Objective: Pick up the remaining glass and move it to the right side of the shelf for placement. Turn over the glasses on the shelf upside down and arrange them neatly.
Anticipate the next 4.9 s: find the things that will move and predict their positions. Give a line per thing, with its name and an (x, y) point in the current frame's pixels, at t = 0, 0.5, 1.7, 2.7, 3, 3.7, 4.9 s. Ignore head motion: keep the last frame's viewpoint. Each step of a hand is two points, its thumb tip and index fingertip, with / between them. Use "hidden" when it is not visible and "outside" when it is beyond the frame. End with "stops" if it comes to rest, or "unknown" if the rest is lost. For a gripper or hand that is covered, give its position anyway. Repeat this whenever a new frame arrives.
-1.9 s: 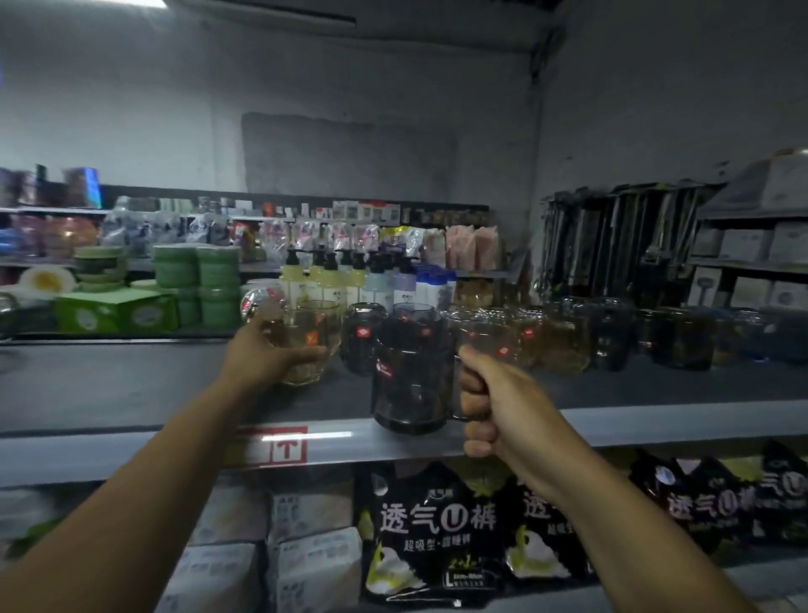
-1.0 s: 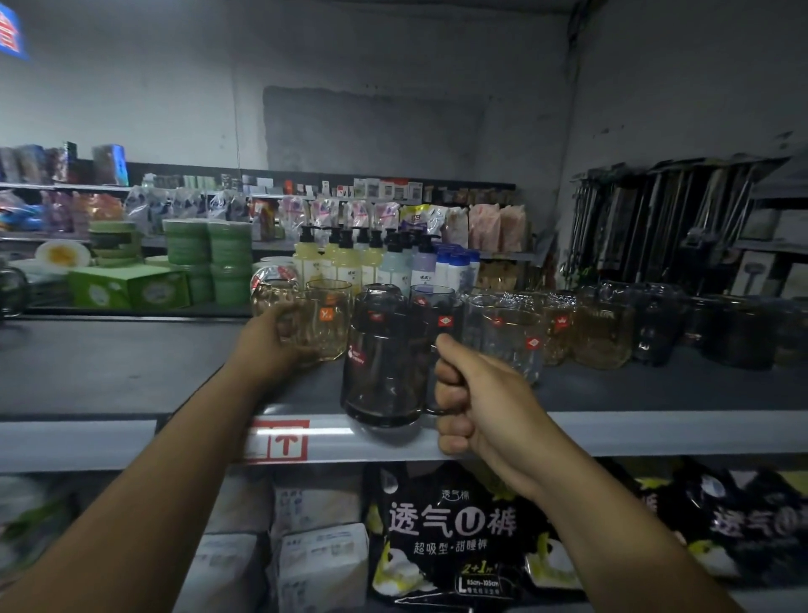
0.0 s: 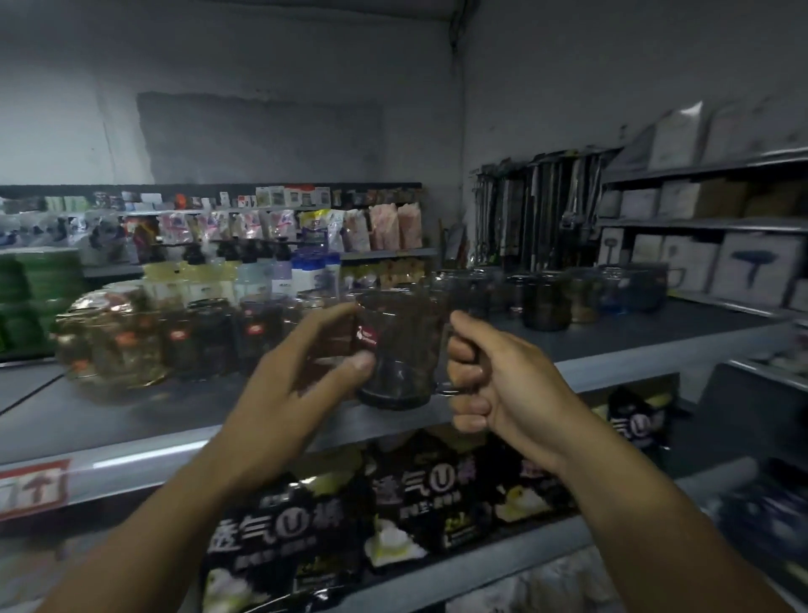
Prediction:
dark smoky glass mug: (399, 348) (703, 346) (599, 309) (636, 292) hidden hidden hidden
left hand: (367, 360)/(372, 305) (719, 377)/(664, 339) (608, 326)/(578, 310) (548, 354)/(520, 331) (225, 509)/(209, 471) unknown
right hand: (450, 314)/(472, 358) (730, 321)/(733, 345) (608, 319)/(593, 311) (592, 333)/(572, 314) (322, 437)/(313, 390) outside outside

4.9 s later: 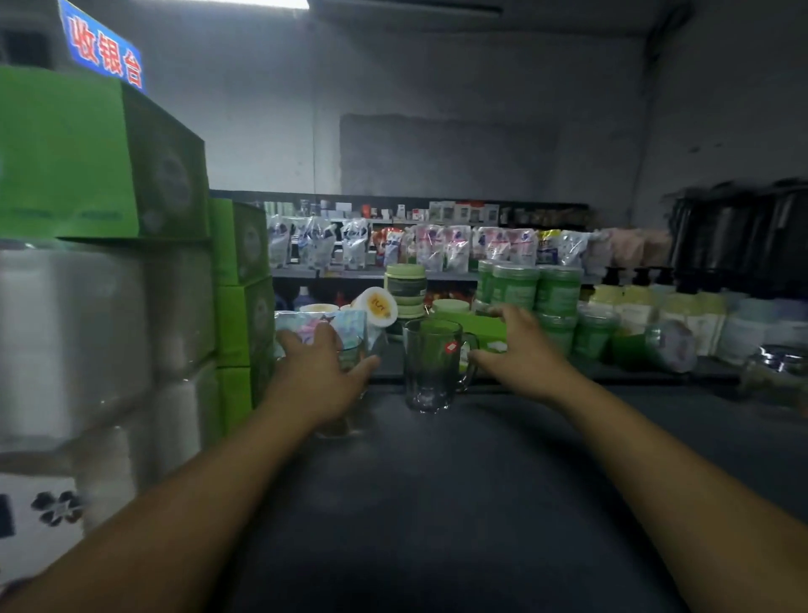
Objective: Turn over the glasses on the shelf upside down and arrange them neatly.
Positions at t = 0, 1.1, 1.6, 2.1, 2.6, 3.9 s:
small amber glass with orange sticker: (343, 386) (350, 387) (397, 376) outside outside outside
clear grey glass mug with red sticker: (432, 364) (429, 365) (491, 360) outside outside outside
left hand: (375, 364)/(334, 353) (379, 395)/(327, 352) (430, 400)/(386, 343) outside/(740, 382) outside outside
right hand: (467, 354)/(486, 315) (459, 351)/(467, 370) (525, 315)/(541, 355) outside outside outside

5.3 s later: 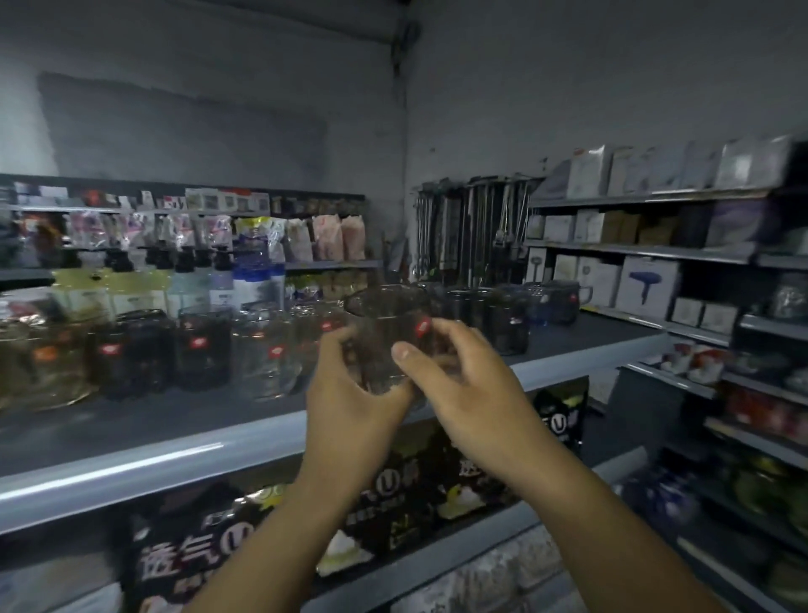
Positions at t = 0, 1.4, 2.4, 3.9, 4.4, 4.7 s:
clear grey glass mug with red sticker: (389, 336) (466, 302) (457, 315) hidden hidden hidden
grey faceted glass mug: hidden hidden hidden (626, 285) (598, 290) (593, 291)
left hand: (424, 374)/(379, 330) (441, 300)/(422, 300) (445, 299)/(432, 293) (601, 285)/(587, 276) (583, 283)/(576, 276) (586, 295)/(561, 276)
right hand: (396, 341)/(407, 320) (453, 291)/(457, 273) (450, 308)/(440, 279) (610, 303)/(603, 294) (578, 288)/(573, 297) (574, 288)/(572, 287)

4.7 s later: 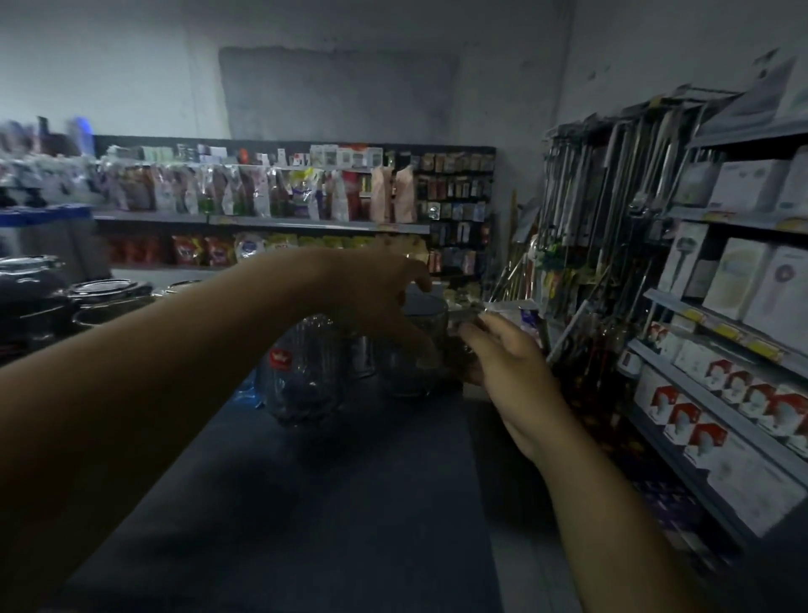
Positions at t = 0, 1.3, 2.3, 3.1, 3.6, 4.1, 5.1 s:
grey faceted glass mug: (414, 346) (420, 329) (392, 331) stops
dotted grey glass mug with red sticker: (302, 372) (302, 372) (304, 351) (311, 340) (323, 362) (307, 373) (306, 369)
blue glass mug: (220, 375) (220, 375) (220, 375) (220, 375) (220, 375) (219, 361) (214, 359)
left hand: (435, 349)/(436, 285) (293, 347)/(295, 335) (281, 332)/(277, 353) (216, 290)/(224, 294) (241, 315)/(242, 322) (237, 340)/(243, 334) (216, 345)/(227, 348)
right hand: (459, 321)/(444, 319) (391, 330)/(421, 267) (411, 311)/(429, 278) (264, 354)/(314, 298) (255, 378)/(336, 299) (263, 407)/(333, 331) (293, 425)/(334, 414)

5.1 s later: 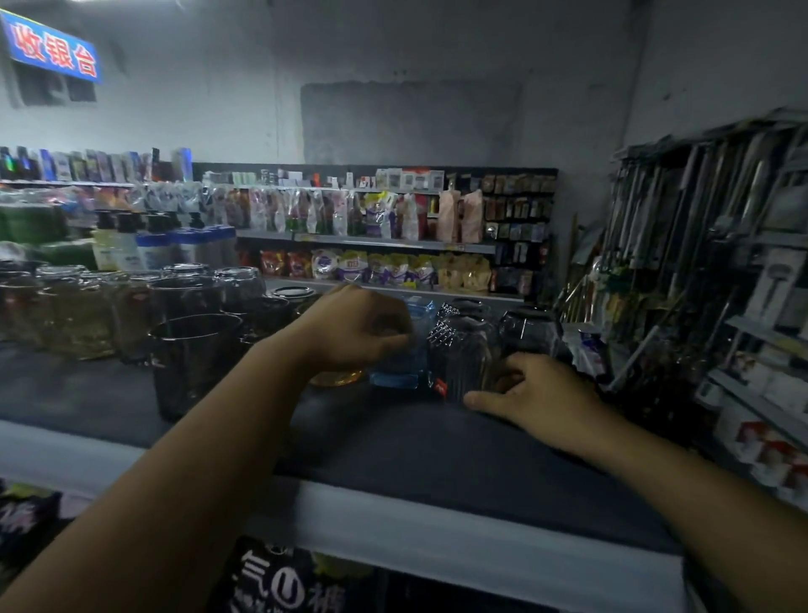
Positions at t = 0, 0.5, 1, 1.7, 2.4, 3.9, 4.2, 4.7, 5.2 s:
dotted grey glass mug with red sticker: (463, 360) (441, 356) stops
blue glass mug: (401, 348) (359, 334) (324, 329) (378, 349) (354, 346) (371, 346) stops
amber glass mug: (335, 373) (335, 373) (331, 360) (326, 342) (327, 331) (312, 346) (315, 350) (317, 339) (317, 339)
left hand: (412, 336)/(408, 340) (384, 289)/(378, 311) (302, 315)/(318, 296) (301, 319)/(320, 316) (322, 299)/(319, 307) (175, 311)/(206, 324) (171, 310)/(203, 326) (176, 309)/(181, 328) (176, 310)/(182, 331)
right hand: (461, 400)/(490, 395) (424, 349)/(440, 341) (349, 322)/(402, 300) (358, 358)/(390, 308) (352, 328)/(356, 321) (289, 349)/(315, 291) (302, 350)/(321, 294) (339, 294)/(348, 294) (335, 289)/(345, 311)

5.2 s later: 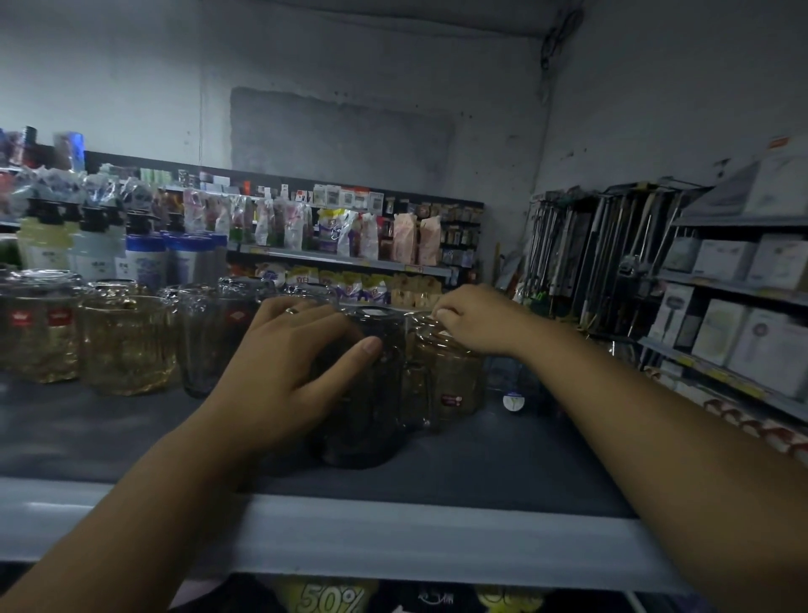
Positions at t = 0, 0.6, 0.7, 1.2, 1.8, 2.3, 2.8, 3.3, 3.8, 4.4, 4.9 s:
dark smoky glass mug: (362, 413) (362, 413) (375, 415) (497, 415) (526, 417) (526, 417) hidden hidden hidden (497, 414) (464, 420)
smoky glass mug with white base label: hidden hidden hidden (390, 368) (399, 348) (374, 315) (365, 334) (356, 373) (350, 357) (376, 364) (380, 357)
left hand: (373, 333)/(367, 357) (386, 360)/(381, 358) (383, 355)/(387, 351) (389, 378)/(380, 332) (403, 341)/(396, 336) (313, 332)/(347, 328) (288, 401)/(273, 410) (272, 410)/(263, 421) (349, 388)/(348, 353) (373, 372)/(379, 335) (484, 450)/(457, 364)
right hand: (443, 311)/(450, 333) (422, 401)/(424, 376) (426, 403)/(425, 408) (550, 411)/(551, 416) (608, 388)/(587, 377) (379, 335)/(400, 301) (326, 336)/(394, 281) (311, 375)/(365, 322) (405, 350)/(413, 327) (539, 362)/(527, 358) (520, 403)/(496, 385)

